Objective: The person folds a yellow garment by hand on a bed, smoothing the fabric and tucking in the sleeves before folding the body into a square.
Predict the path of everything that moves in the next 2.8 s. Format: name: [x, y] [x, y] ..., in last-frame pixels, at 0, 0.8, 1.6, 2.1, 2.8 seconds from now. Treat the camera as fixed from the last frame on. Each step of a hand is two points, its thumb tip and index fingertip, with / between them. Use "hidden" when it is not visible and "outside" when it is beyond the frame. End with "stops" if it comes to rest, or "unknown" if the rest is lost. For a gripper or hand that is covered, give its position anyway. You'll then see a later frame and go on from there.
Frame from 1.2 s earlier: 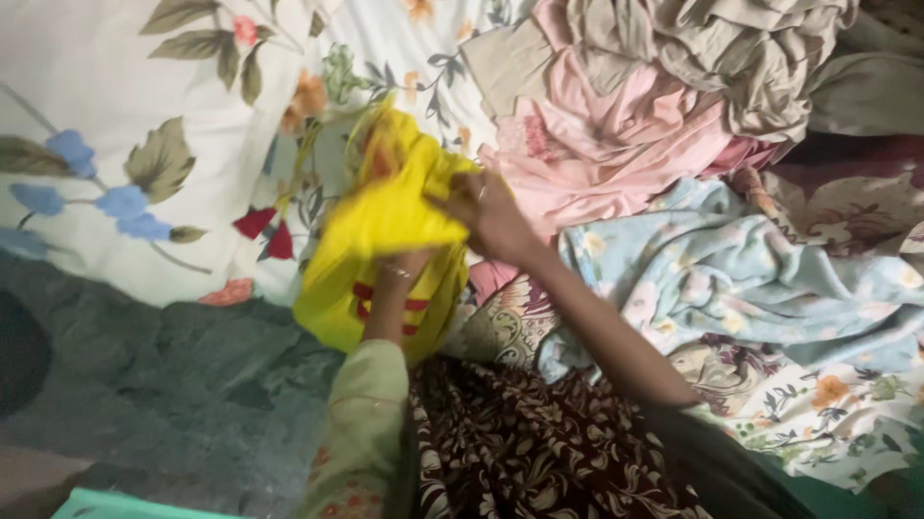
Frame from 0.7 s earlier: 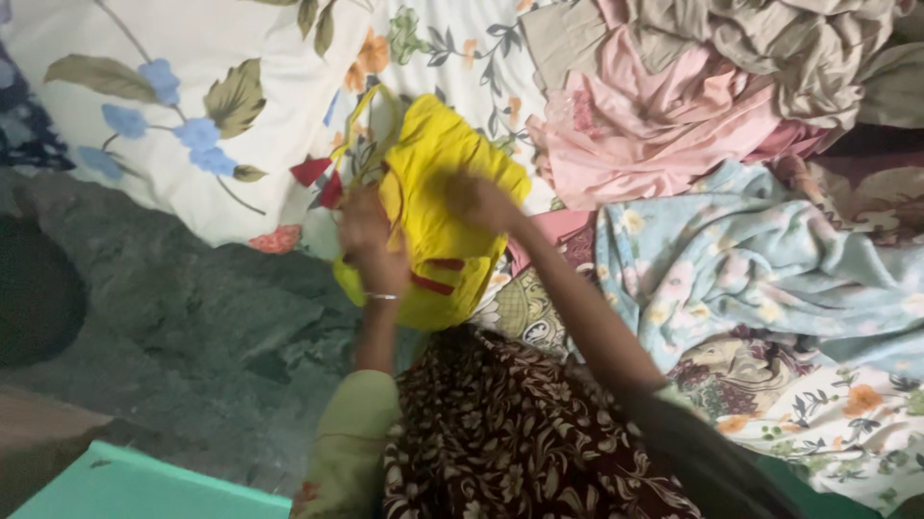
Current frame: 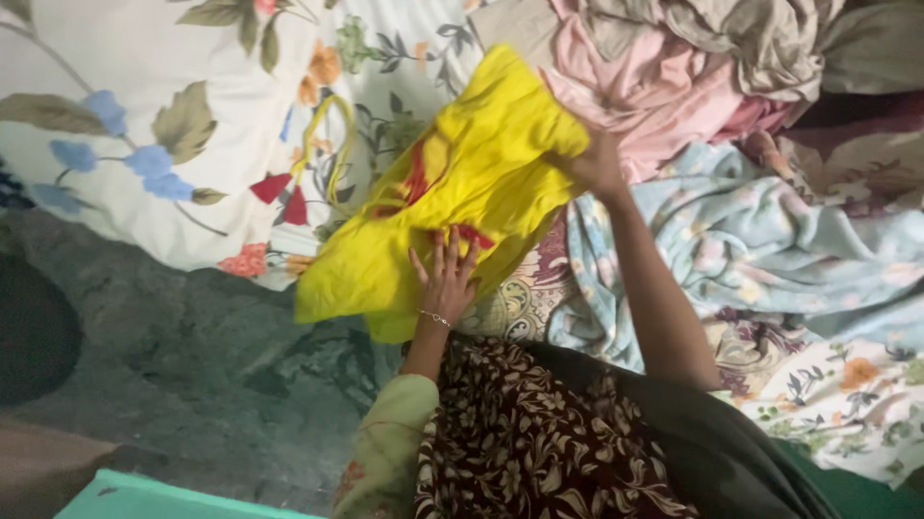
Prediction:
yellow garment with red tassels: [450, 202] [502, 206] [445, 249] [386, 205] [119, 13]
left hand: [479, 277]/[475, 236] [463, 245]/[464, 245] [393, 255]/[401, 245] [334, 246]/[341, 224] outside
right hand: [546, 159]/[551, 139] [537, 245]/[536, 219] [471, 274]/[482, 208] [422, 280]/[431, 198] [331, 213]/[323, 139]

